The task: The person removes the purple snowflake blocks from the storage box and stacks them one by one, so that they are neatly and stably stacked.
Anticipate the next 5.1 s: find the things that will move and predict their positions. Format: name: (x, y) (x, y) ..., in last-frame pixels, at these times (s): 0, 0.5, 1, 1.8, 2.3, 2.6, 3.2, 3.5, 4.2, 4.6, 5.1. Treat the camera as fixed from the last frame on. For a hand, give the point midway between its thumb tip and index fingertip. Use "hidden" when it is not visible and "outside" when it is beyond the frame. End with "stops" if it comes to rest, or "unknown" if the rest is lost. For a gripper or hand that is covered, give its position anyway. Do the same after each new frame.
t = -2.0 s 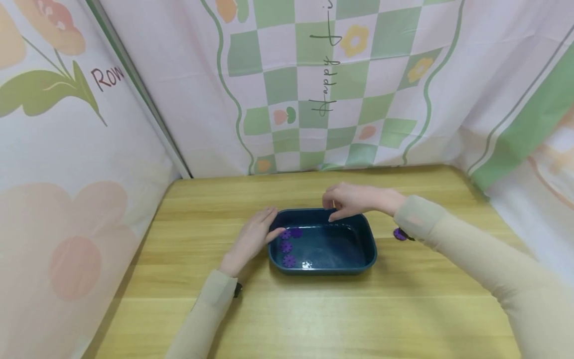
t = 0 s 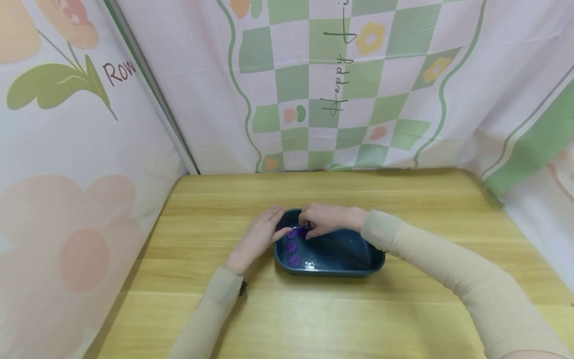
purple snowflake block: (303, 232) (303, 232) (303, 232) (304, 235) (305, 236) (306, 237) (307, 238) (307, 238) (308, 237) (310, 237) (314, 236)

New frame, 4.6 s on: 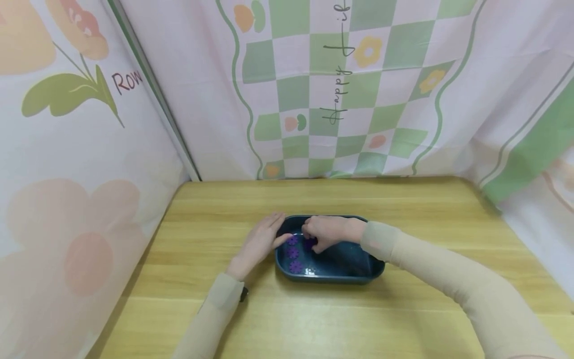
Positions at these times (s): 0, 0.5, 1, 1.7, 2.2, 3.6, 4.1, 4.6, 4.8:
purple snowflake block: (310, 242) (314, 241) (317, 240) (323, 231) (329, 227) (357, 216) (367, 216) (382, 219) (387, 221)
right hand: (321, 244) (324, 243) (329, 242) (334, 233) (342, 228) (371, 217) (382, 217) (397, 222) (402, 223)

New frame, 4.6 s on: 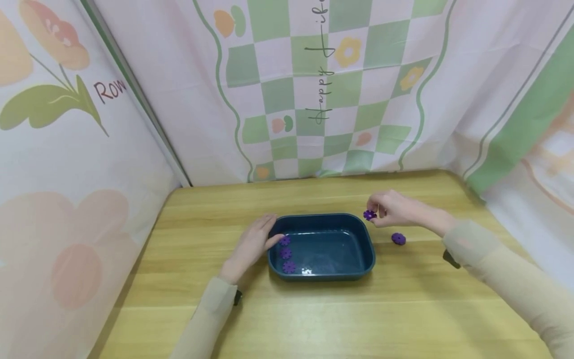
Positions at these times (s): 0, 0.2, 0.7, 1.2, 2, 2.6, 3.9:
purple snowflake block: (370, 214) (375, 216) (385, 223) (392, 230) (397, 236) stops
right hand: (384, 217) (389, 218) (400, 226) (405, 233) (411, 238) (410, 240) (408, 226)

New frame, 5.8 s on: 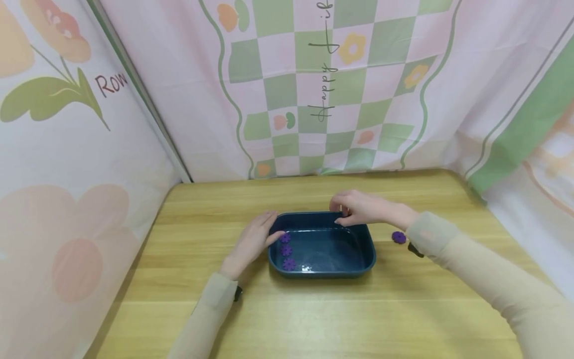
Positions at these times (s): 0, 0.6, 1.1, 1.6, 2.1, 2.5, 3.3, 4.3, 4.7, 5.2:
right hand: (347, 217) (330, 229) (320, 239) (313, 248) (308, 254) (306, 257) (303, 259) (301, 263) stops

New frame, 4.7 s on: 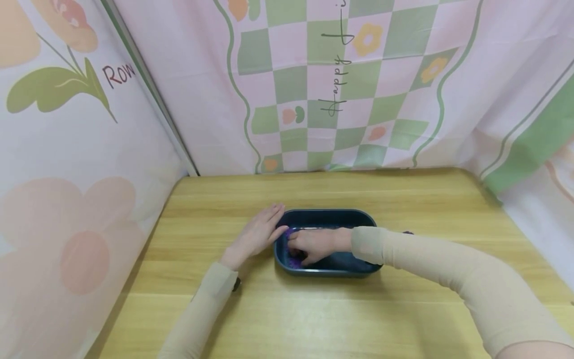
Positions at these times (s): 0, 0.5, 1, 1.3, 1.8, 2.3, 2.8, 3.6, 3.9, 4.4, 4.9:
purple snowflake block: (295, 262) (296, 259) (302, 256) (307, 251) (307, 251) (308, 248) (317, 237) (344, 216) (357, 212) (378, 210) (393, 214)
right hand: (307, 262) (307, 262) (313, 257) (319, 252) (319, 253) (321, 250) (329, 240) (356, 219) (372, 214) (393, 212) (409, 217)

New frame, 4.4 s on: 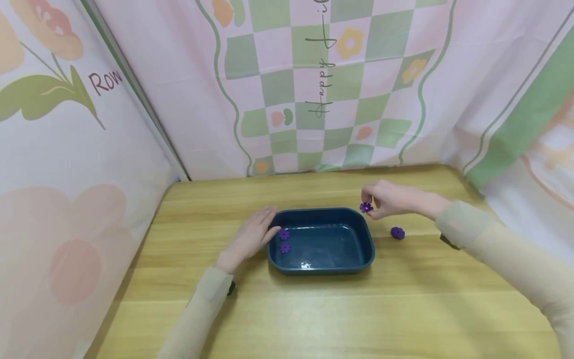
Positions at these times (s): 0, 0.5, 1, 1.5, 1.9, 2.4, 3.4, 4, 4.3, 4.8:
purple snowflake block: (366, 207) (380, 210) (389, 218) (394, 225) (395, 228) stops
right hand: (381, 208) (395, 213) (404, 221) (407, 227) (409, 230) (410, 232) (409, 232) (409, 232) (407, 224) (390, 213)

